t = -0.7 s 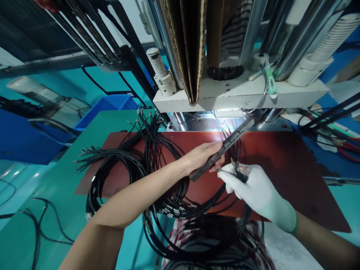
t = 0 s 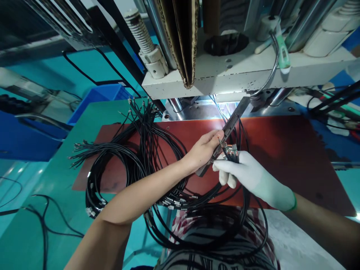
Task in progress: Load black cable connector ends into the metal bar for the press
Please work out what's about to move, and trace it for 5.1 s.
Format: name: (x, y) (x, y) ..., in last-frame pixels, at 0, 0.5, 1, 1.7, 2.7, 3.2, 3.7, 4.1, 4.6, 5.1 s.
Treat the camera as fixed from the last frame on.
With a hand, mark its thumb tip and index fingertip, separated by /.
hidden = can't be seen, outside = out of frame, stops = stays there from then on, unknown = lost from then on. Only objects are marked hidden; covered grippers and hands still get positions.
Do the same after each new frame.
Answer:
slotted metal bar: (224, 136) (227, 139) (227, 132) (222, 135) (225, 132) (223, 133) (227, 135) (228, 139) (231, 145) (230, 145)
left hand: (226, 130)/(221, 145) (227, 131)/(224, 146) (229, 132)/(221, 145) (227, 134)/(221, 147) (226, 133)/(218, 147) (224, 133)/(219, 146) (227, 141)/(218, 149) (228, 141)/(220, 152) (232, 146)/(220, 157) (231, 146)/(219, 155)
right hand: (214, 161)/(214, 171) (216, 164)/(216, 173) (223, 157)/(221, 159) (218, 159)/(225, 168) (224, 151)/(222, 157) (222, 153)/(226, 162) (223, 157)/(223, 161) (234, 162)/(236, 158) (225, 157)/(224, 157) (230, 157)/(229, 155)

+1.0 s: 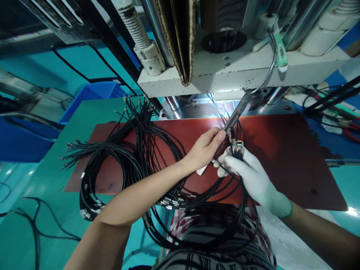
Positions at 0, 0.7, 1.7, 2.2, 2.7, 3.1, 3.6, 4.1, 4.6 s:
slotted metal bar: (226, 130) (225, 133) (224, 130) (223, 131) (228, 133) (227, 138) (230, 143) stops
bunch of black cables with bare connectors: (242, 206) (239, 207) (245, 209) (244, 205) (245, 206) (249, 206) stops
left hand: (228, 131)/(220, 144) (226, 133)/(220, 146) (224, 132)/(217, 145) (223, 131)/(217, 144) (226, 140)/(217, 148) (227, 139)/(219, 151) (230, 145)/(219, 155) (230, 145)/(217, 154) (228, 144)/(221, 154)
right hand: (221, 156)/(220, 158) (217, 158)/(224, 167) (223, 149)/(221, 156) (221, 152)/(224, 161) (222, 155)/(221, 160) (232, 161)/(234, 157) (224, 156)/(223, 156) (229, 156)/(228, 154) (234, 152)/(232, 156)

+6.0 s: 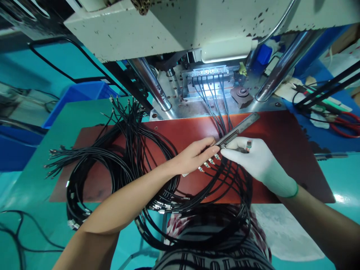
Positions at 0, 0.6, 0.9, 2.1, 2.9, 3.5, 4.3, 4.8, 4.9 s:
bunch of black cables with bare connectors: (244, 206) (247, 207) (247, 205) (244, 206) (245, 204) (244, 203) (241, 202) (236, 207) (236, 207)
right hand: (222, 149)/(225, 154) (225, 151)/(228, 157) (222, 153)/(222, 151) (228, 148)/(237, 159) unknown

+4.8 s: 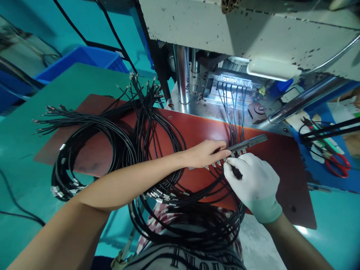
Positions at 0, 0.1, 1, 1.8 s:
right hand: (230, 162)/(230, 164) (230, 162)/(231, 166) (219, 168)/(221, 169) (224, 165)/(225, 170)

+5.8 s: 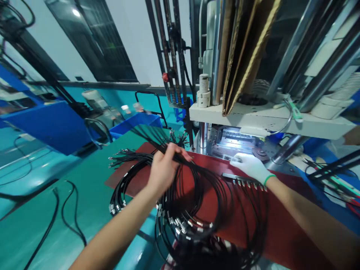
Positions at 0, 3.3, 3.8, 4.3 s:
slotted metal bar: (243, 178) (243, 178) (255, 182) (258, 154)
bunch of black cables with bare connectors: (256, 229) (256, 229) (260, 237) (263, 234)
slotted metal bar: (226, 157) (234, 166) (233, 165) hidden
left hand: (173, 140)/(177, 151) (220, 165)/(223, 162) (251, 185)/(251, 181) (251, 157)/(250, 156)

